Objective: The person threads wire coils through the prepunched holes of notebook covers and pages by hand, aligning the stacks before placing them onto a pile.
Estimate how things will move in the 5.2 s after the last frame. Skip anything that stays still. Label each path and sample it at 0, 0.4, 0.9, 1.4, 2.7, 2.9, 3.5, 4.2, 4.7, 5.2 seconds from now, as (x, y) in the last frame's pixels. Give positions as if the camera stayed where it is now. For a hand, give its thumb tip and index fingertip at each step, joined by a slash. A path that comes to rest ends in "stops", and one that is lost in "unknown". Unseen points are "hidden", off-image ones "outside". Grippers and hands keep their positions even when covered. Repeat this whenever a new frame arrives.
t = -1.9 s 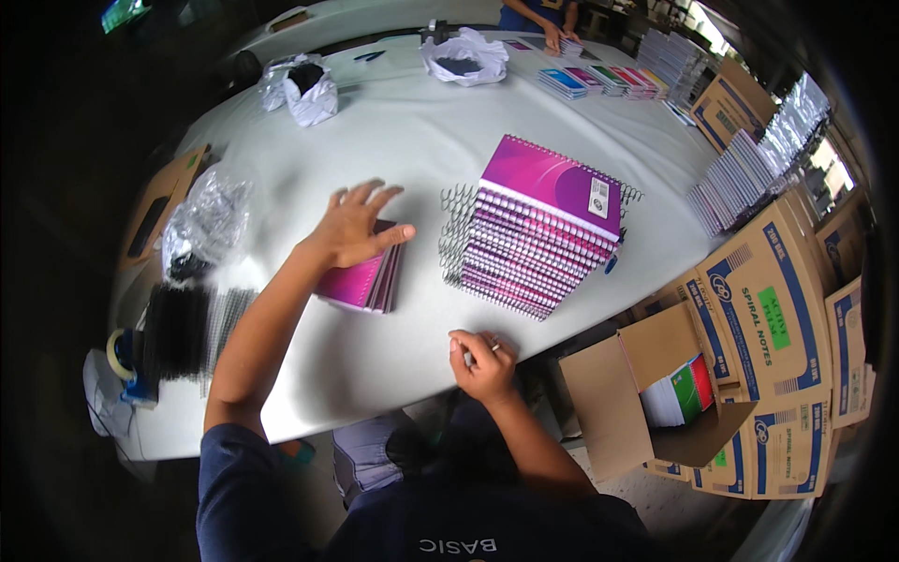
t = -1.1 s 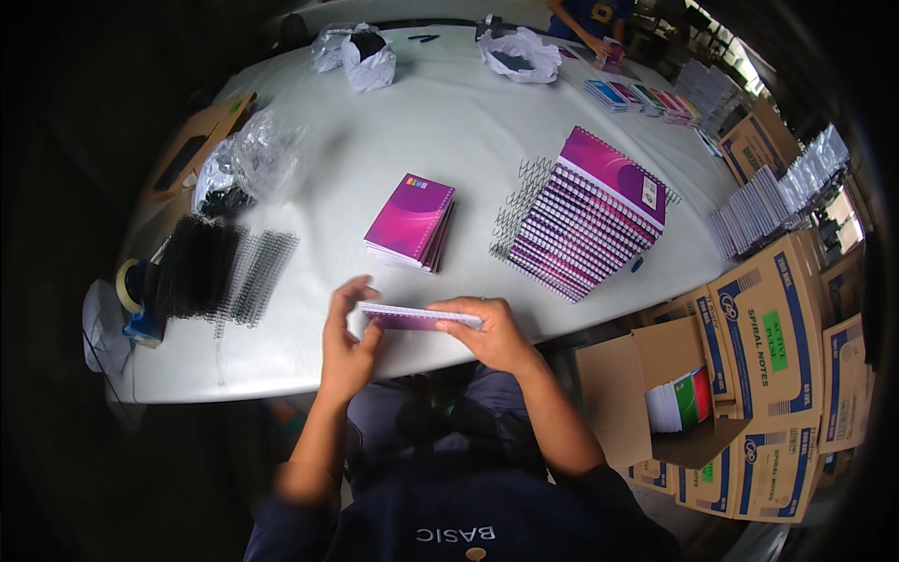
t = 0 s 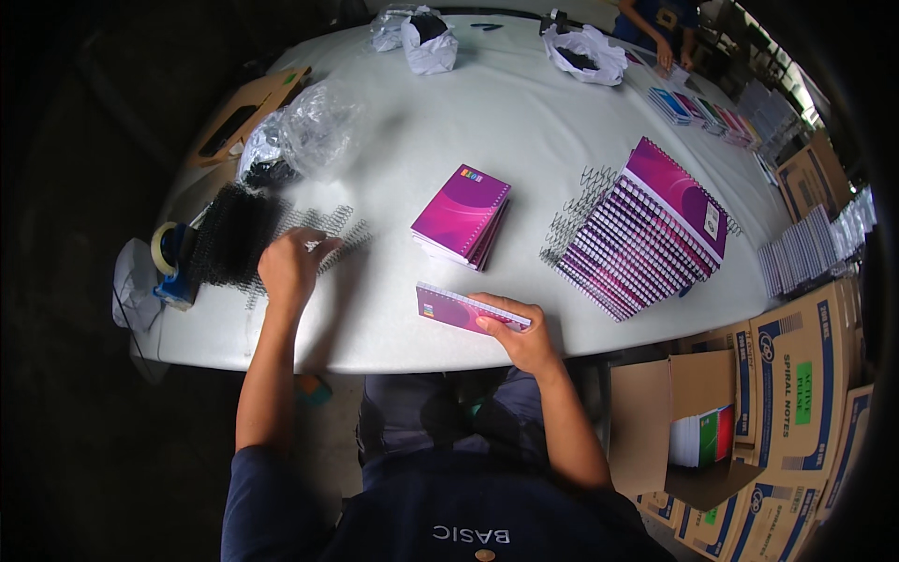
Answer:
purple notebook: (468, 311) (469, 309) (467, 312) (452, 338) (433, 360) (432, 338) (439, 318) (441, 324) (570, 323) (683, 196)
black wire coil: (315, 244) (394, 298) (380, 284) (390, 294) (383, 325) (410, 316) (424, 305) (425, 313) (561, 296) (665, 213)
left hand: (334, 242)/(318, 243) (393, 287)/(391, 302) (406, 277)/(398, 290) (427, 396)/(420, 327) (449, 414)/(435, 351) (463, 428)/(453, 352) (470, 342)/(480, 323) (476, 340)/(484, 326) (549, 301)/(570, 254) (618, 135)/(605, 154)
right hand: (480, 319)/(472, 298) (480, 317)/(472, 296) (477, 322)/(469, 300) (462, 347)/(455, 325) (441, 371)/(431, 347) (442, 363)/(439, 327) (454, 335)/(448, 313) (448, 337)/(445, 318) (595, 332)/(606, 300) (706, 244)/(728, 223)

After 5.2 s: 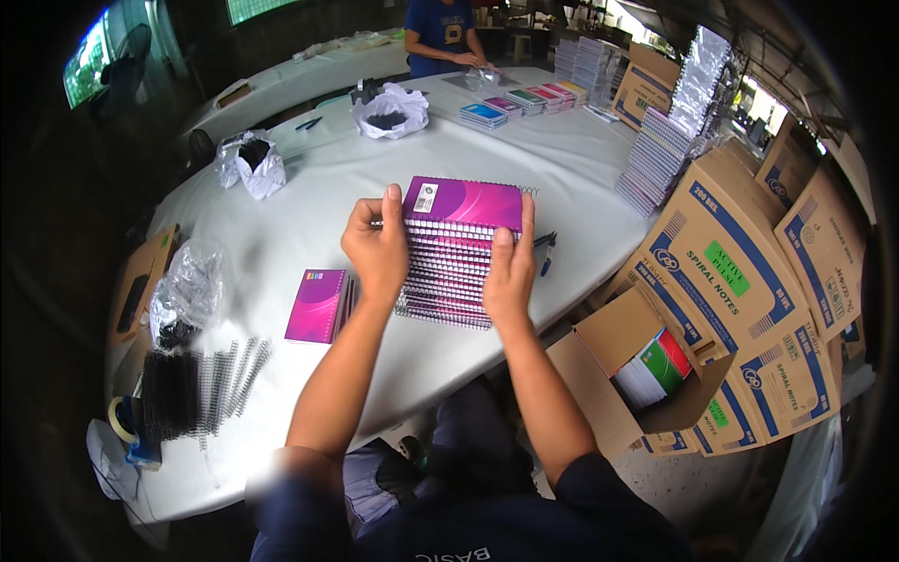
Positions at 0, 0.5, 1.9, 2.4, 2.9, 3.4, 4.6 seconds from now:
purple notebook: (316, 305) (316, 305) (339, 385) (338, 387) (341, 386) (342, 390) (341, 396)
black wire coil: hidden hidden hidden (256, 373) (288, 401) (278, 405) (278, 400)
left hand: (388, 190)/(391, 209) (349, 240)/(331, 215) (327, 410)/(311, 384) (259, 381)/(247, 367) (286, 400)/(291, 409) (301, 402)/(292, 386) (296, 407)/(300, 383)
right hand: (504, 228)/(525, 195) (527, 266)/(550, 238) (361, 392)/(362, 365) (362, 393)/(347, 378) (368, 389)/(352, 376) (366, 393)/(351, 382) (363, 399)/(345, 388)

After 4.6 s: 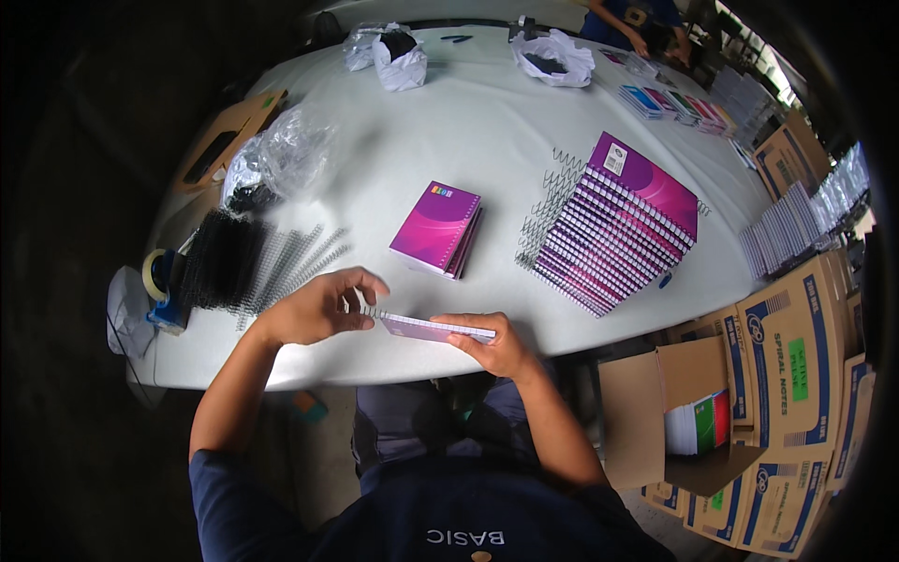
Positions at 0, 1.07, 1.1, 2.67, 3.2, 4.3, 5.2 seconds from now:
purple notebook: (434, 330) (413, 333) (412, 334) (414, 362) (409, 366) (418, 351) (395, 337)
black wire coil: (354, 308) (349, 316) (347, 317) (344, 321) (347, 339) (352, 325) (352, 314)
left hand: (373, 323)/(386, 297) (366, 333)/(363, 313) (363, 338)/(362, 316) (421, 401)/(370, 333) (397, 341)/(330, 278) (411, 323)/(386, 325) (422, 389)/(385, 324)
right hand: (449, 338)/(433, 319) (429, 342)/(415, 322) (429, 343)/(415, 322) (423, 367)/(411, 344) (419, 365)/(407, 343) (422, 346)/(411, 330) (408, 345)/(401, 324)

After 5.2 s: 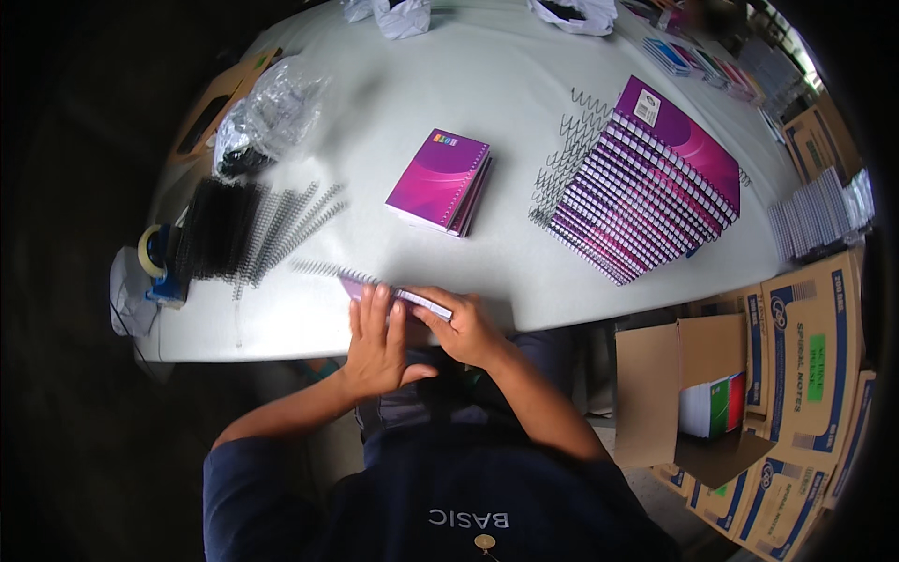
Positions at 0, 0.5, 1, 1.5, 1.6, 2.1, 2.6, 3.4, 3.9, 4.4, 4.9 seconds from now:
black wire coil: (351, 277) (333, 285) (333, 290) (336, 299) (334, 299) (340, 291) (366, 302) (365, 289) (370, 283) (370, 292) (375, 290)
left hand: (427, 358)/(386, 287) (379, 296)/(381, 278) (381, 299)/(378, 285) (394, 309)/(381, 293) (396, 310)/(381, 294) (378, 305)/(374, 284) (432, 365)/(390, 287) (420, 294)/(419, 274) (405, 273)/(408, 267) (412, 280)/(404, 272) (416, 283)/(409, 275)
right hand: (412, 310)/(404, 287) (416, 303)/(410, 287) (416, 308)/(408, 292) (416, 309)/(403, 291) (416, 309)/(402, 292) (418, 306)/(410, 292) (432, 310)/(403, 291) (423, 293)/(421, 294) (433, 279)/(425, 281) stops

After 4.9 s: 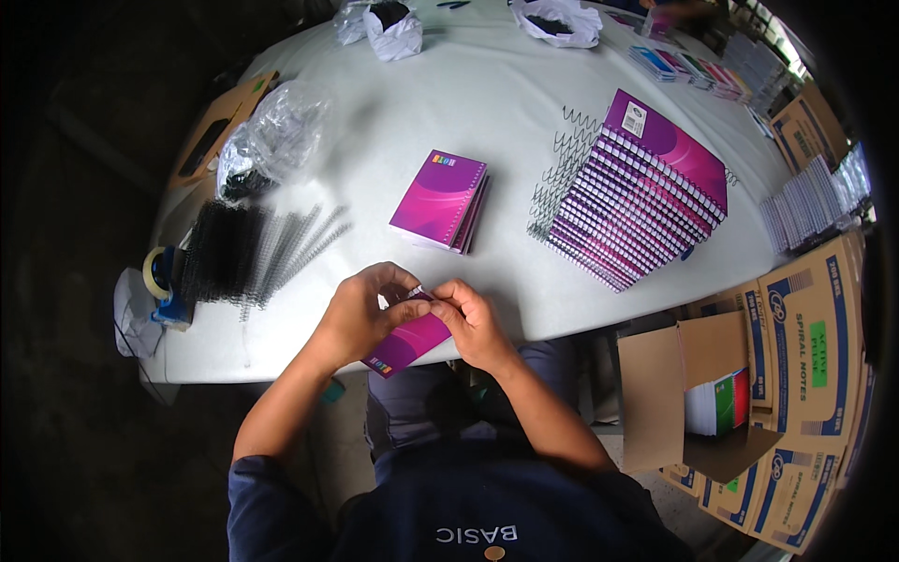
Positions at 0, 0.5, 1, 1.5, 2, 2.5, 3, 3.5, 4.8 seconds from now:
purple notebook: (405, 336) (410, 337) (582, 211) (691, 158) (674, 147) stops
purple notebook: (438, 198) (438, 198) (438, 198) (438, 198) (438, 198) (475, 267) (454, 299) (453, 298) (421, 321)
black wire coil: (379, 309) (384, 310) (579, 151) (699, 136) (686, 128) stops
black wire coil: hidden hidden hidden hidden hidden hidden hidden (313, 245) (344, 293)
left hand: (419, 301)/(412, 293) (420, 298)/(421, 289) (506, 233)/(420, 146) (676, 145)/(648, 110) (556, 92)/(546, 84) (471, 338)/(476, 292) (358, 278)/(358, 256) (315, 248)/(306, 244) (408, 377)/(376, 307)
right hand: (432, 302)/(428, 300) (433, 304)/(431, 303) (652, 248)/(645, 224) (725, 213)/(737, 192) (732, 227)/(744, 228) (479, 304)/(478, 276) (467, 308)/(454, 284) (465, 304)/(452, 281) (433, 331)/(421, 309)

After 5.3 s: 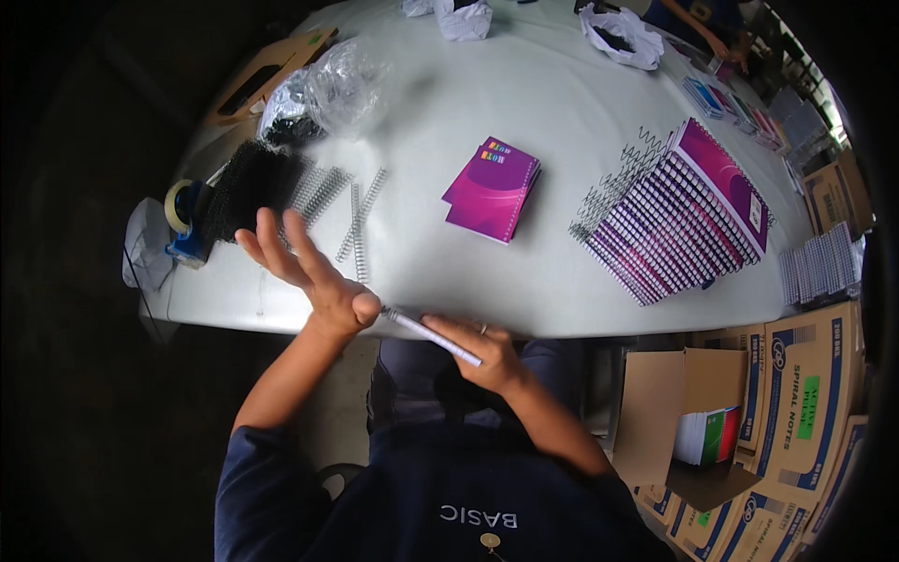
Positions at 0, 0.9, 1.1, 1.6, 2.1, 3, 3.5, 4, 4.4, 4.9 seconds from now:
purple notebook: (435, 339) (439, 335) (448, 318) (444, 298) (439, 294) (729, 178) (720, 168) stops
purple notebook: (487, 195) (487, 195) (487, 195) (487, 195) (487, 195) (487, 195) (487, 195) (495, 244) (489, 277) (495, 271)
black wire coil: (377, 305) (400, 300) (413, 289) (423, 288) (423, 287) (708, 192) (703, 181) stops
black wire coil: (362, 215) (362, 215) (362, 215) (362, 215) (362, 215) (362, 215) (362, 215) (362, 215) (362, 215) (318, 200)
black wire coil: (358, 235) (358, 235) (358, 235) (358, 235) (358, 235) (358, 235) (358, 235) (358, 235) (358, 235) (305, 207)
left hand: (402, 330)/(333, 247) (442, 364)/(416, 291) (461, 404)/(455, 325) (468, 329)/(485, 300) (472, 320)/(477, 300) (681, 143)/(673, 123) (655, 94)/(643, 95) (474, 298)/(493, 263) (450, 280)/(457, 250) (313, 204)/(301, 207)
right hand: (451, 335)/(432, 315) (446, 333)/(433, 307) (449, 325)/(451, 281) (455, 311)/(468, 253) (449, 309)/(465, 252) (758, 248)/(770, 212) (746, 236)/(774, 230) (525, 297)/(523, 277) (508, 288)/(509, 275) (505, 283)/(498, 258)

